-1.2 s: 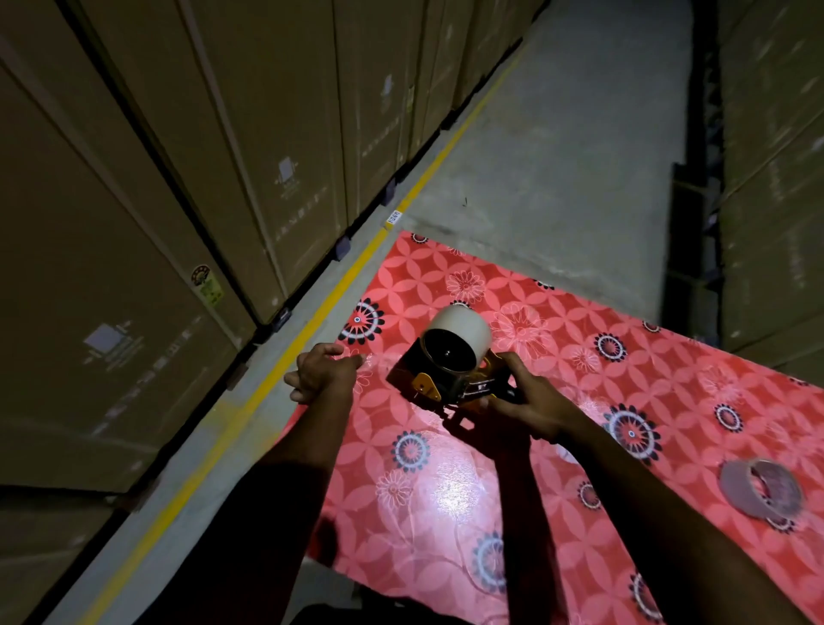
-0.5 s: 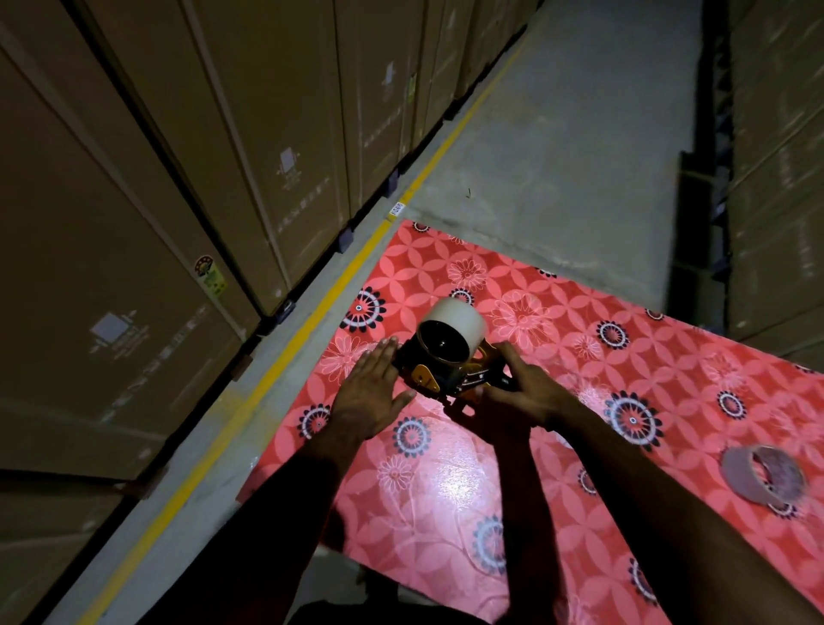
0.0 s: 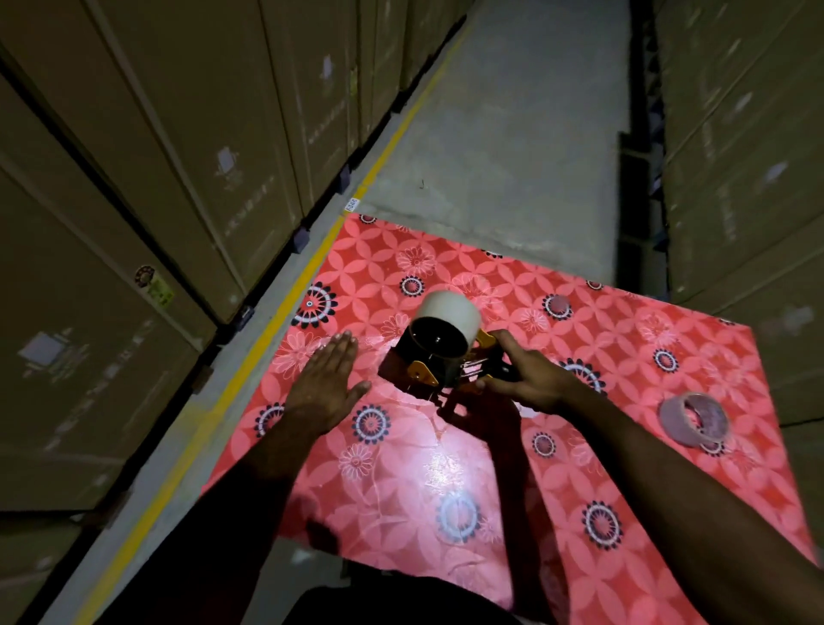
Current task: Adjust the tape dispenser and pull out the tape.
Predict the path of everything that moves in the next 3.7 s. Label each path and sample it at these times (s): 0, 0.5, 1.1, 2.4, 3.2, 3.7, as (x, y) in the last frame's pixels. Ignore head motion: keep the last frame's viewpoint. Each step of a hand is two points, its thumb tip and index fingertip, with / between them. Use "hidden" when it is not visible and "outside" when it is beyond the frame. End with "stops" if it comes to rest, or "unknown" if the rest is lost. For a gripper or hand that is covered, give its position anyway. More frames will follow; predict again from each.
yellow and black tape dispenser with tape roll: (445, 354) (503, 369) (542, 396) (577, 363) (572, 406) (565, 410)
left hand: (369, 378)/(350, 342) (398, 389)/(377, 346) (428, 404)/(405, 359) (430, 406)/(401, 361) (423, 404)/(403, 365) (437, 404)/(409, 369)
right hand: (479, 382)/(482, 347) (542, 402)/(544, 365) (583, 427)/(581, 387) (591, 363)/(593, 384) (580, 401)/(559, 440) (575, 415)/(549, 432)

